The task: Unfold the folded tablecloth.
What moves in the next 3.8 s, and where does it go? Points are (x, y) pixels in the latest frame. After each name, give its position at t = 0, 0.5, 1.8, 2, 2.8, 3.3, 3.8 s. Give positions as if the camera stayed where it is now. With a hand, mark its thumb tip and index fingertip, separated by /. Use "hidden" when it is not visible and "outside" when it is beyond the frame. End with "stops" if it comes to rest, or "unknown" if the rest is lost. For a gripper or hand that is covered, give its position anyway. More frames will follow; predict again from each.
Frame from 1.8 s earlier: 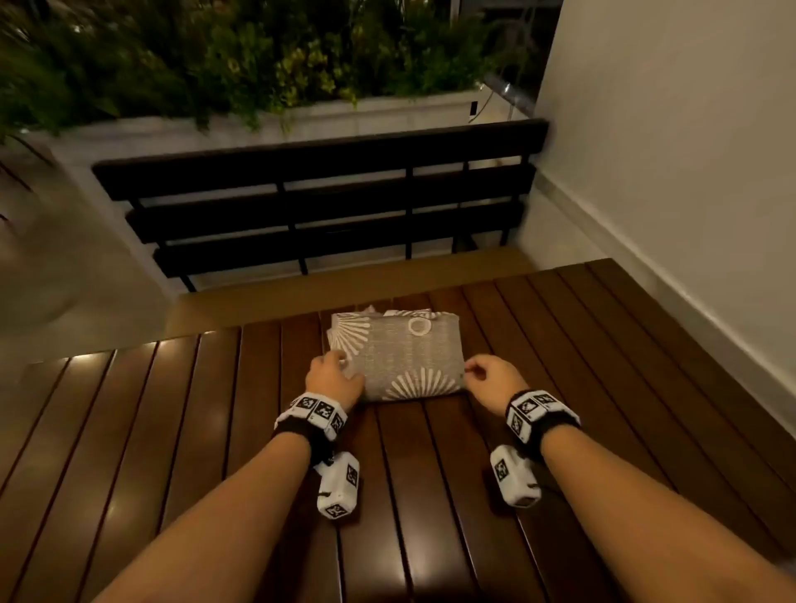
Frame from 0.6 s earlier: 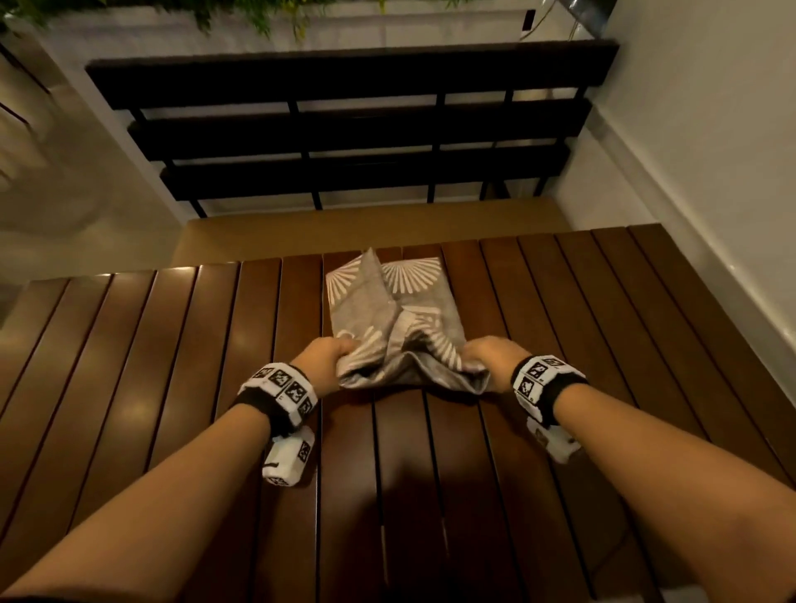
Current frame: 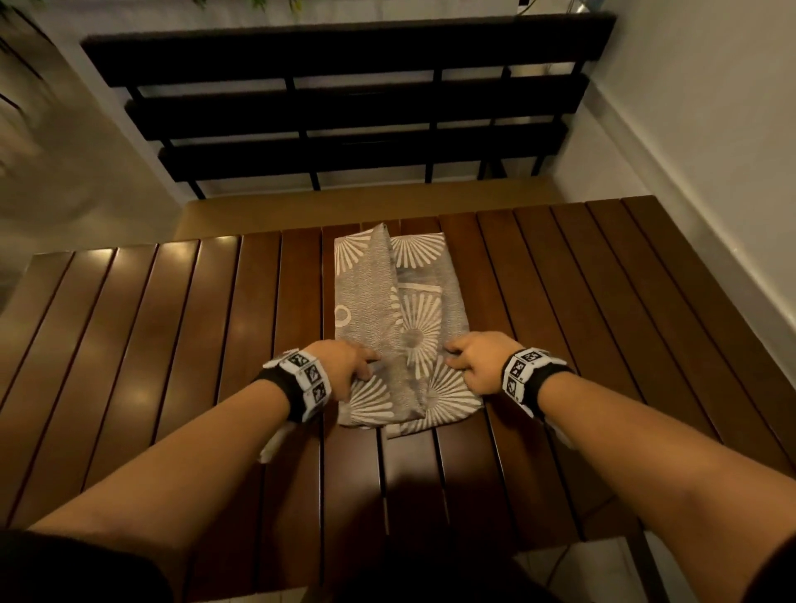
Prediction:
gray patterned tablecloth: (402, 331) (400, 330) (368, 344) (366, 344) (361, 339) (359, 339) (379, 329)
left hand: (349, 386)/(367, 381) (397, 390)/(400, 330) (321, 410)/(308, 361) (318, 409)/(308, 367) (410, 397)/(391, 354) (413, 376)/(383, 347) (512, 336)/(498, 313)
right hand: (462, 370)/(448, 362) (428, 331)/(441, 341) (322, 329)/(307, 295) (330, 311)/(322, 276) (389, 304)/(388, 274) (379, 294)/(371, 271) (459, 255)/(446, 238)

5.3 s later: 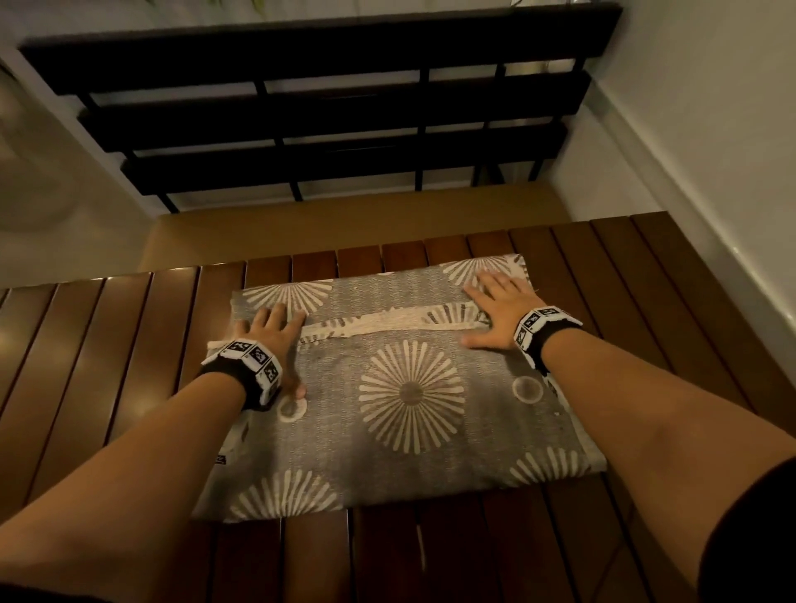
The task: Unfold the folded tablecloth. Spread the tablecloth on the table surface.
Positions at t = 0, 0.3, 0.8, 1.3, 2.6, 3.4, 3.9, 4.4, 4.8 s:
gray patterned tablecloth: (400, 379) (402, 378) (400, 376) (406, 375) (410, 346) (402, 437) (402, 442) (404, 449) (408, 453)
left hand: (306, 393)/(299, 309) (340, 329)/(311, 285) (319, 308)/(287, 277) (308, 367)/(309, 345) (305, 429)/(312, 416) (378, 488)/(362, 469) (453, 594)/(488, 536) outside/(560, 581) (553, 591)/(553, 536)
right hand: (458, 336)/(469, 280) (434, 295)/(451, 259) (438, 301)/(470, 268) (469, 346)/(477, 335) (501, 379)/(491, 377) (468, 458)/(489, 478) outside (564, 558)/(571, 540) outside

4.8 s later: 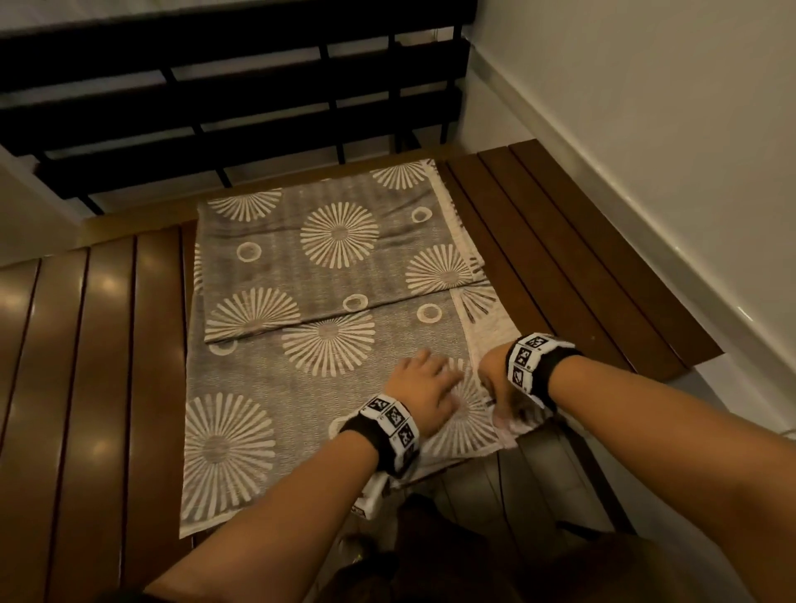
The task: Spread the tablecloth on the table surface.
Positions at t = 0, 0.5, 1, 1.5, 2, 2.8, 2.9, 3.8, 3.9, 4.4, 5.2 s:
gray patterned tablecloth: (342, 333) (341, 334) (349, 328) (344, 321) (310, 335) (318, 329) (320, 332) (321, 332) (322, 331) (316, 331) (298, 315)
left hand: (464, 402)/(464, 373) (478, 450)/(484, 388) (364, 327)/(341, 295) (323, 322)/(289, 296) (297, 325)/(256, 292) (346, 295)/(320, 270) (342, 296)/(319, 270) (290, 334)/(285, 269) (288, 341)/(289, 272) (288, 326)/(280, 276) (284, 319)/(276, 281)
right hand: (499, 427)/(516, 399) (502, 410)/(511, 395) (401, 309)/(398, 305) (356, 254)/(347, 234) (353, 238)/(347, 216) (335, 269)/(323, 251) (355, 258)/(348, 237) (344, 294)/(328, 249) (341, 295)/(329, 249) (337, 296)/(338, 248) (329, 298)/(363, 280)

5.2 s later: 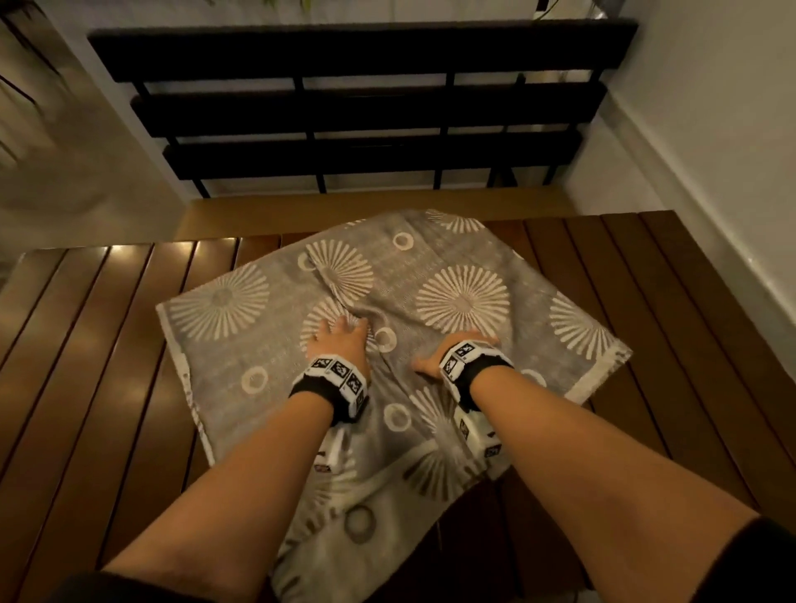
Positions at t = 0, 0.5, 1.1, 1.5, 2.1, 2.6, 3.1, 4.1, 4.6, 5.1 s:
gray patterned tablecloth: (379, 361) (388, 367) (377, 360) (365, 351) (402, 337) (491, 340) (451, 340) (466, 355) (457, 361) (458, 370)
left hand: (364, 361)/(364, 318) (393, 388)/(369, 335) (339, 379)/(347, 333) (448, 385)/(433, 354) (438, 261)/(427, 242) (648, 243)/(649, 196) (491, 298)/(487, 267) (430, 349)/(412, 335) (263, 399)/(186, 406) (415, 534)/(420, 482)
right hand: (417, 354)/(453, 337) (386, 388)/(411, 332) (477, 328)/(468, 323) (502, 333)/(522, 346) (525, 379)/(538, 382) (726, 400)/(730, 401) (612, 378)/(616, 334) (584, 375)/(597, 329) (604, 374)/(637, 363) (530, 491)/(511, 448)

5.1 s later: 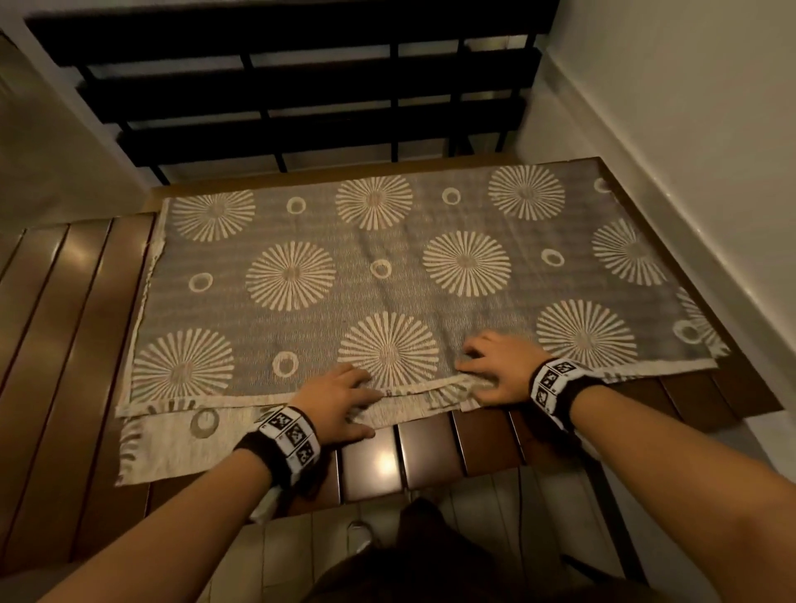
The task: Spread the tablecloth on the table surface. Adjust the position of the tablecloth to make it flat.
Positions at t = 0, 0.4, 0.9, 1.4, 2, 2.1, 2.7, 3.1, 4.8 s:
gray patterned tablecloth: (404, 298) (403, 300) (404, 298) (403, 309) (398, 308) (396, 298) (370, 157) (373, 225) (367, 280)
left hand: (373, 436)/(378, 400) (392, 406)/(370, 366) (297, 370)/(304, 343) (342, 394)/(321, 327) (338, 385)/(341, 381) (332, 343)/(336, 342) (184, 83)/(187, 73) (326, 263)/(320, 255) (239, 381)/(264, 338)
right hand: (472, 393)/(457, 364) (494, 357)/(475, 346) (523, 330)/(511, 316) (479, 360)/(474, 305) (485, 335)/(505, 339) (478, 313)/(492, 316) (510, 108)/(504, 84) (454, 250)/(469, 248) (496, 327)/(478, 298)

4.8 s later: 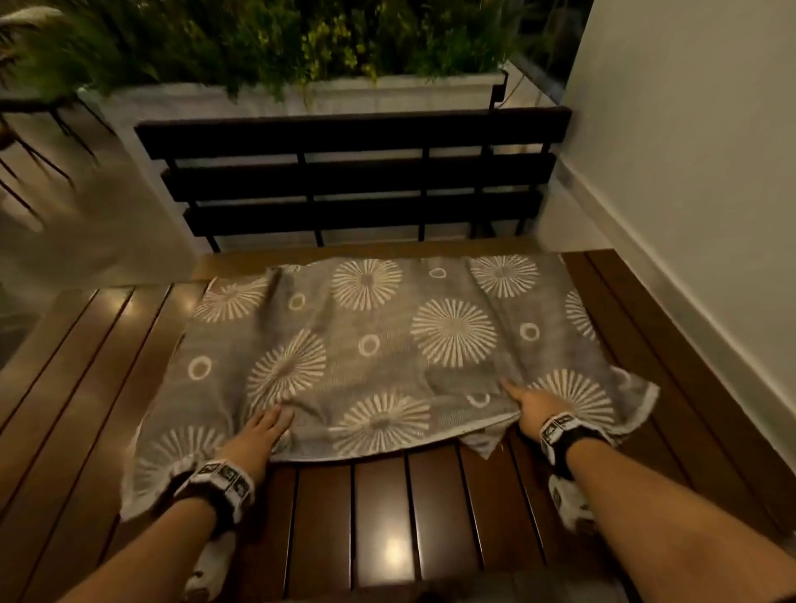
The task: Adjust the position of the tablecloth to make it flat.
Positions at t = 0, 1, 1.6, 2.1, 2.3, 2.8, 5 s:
gray patterned tablecloth: (392, 354) (359, 356) (336, 324) (321, 305) (329, 311) (309, 308) (329, 254)
left hand: (263, 445)/(291, 404) (430, 435)/(417, 350) (394, 351)/(384, 325) (408, 269)/(411, 272) (357, 249)/(360, 254) (339, 228)/(350, 223) (85, 229)/(44, 241)
right hand: (515, 409)/(497, 378) (443, 384)/(435, 375) (464, 324)/(458, 325) (415, 298)/(417, 291) (428, 266)/(432, 272) (381, 290)/(378, 287) (561, 114)/(571, 136)

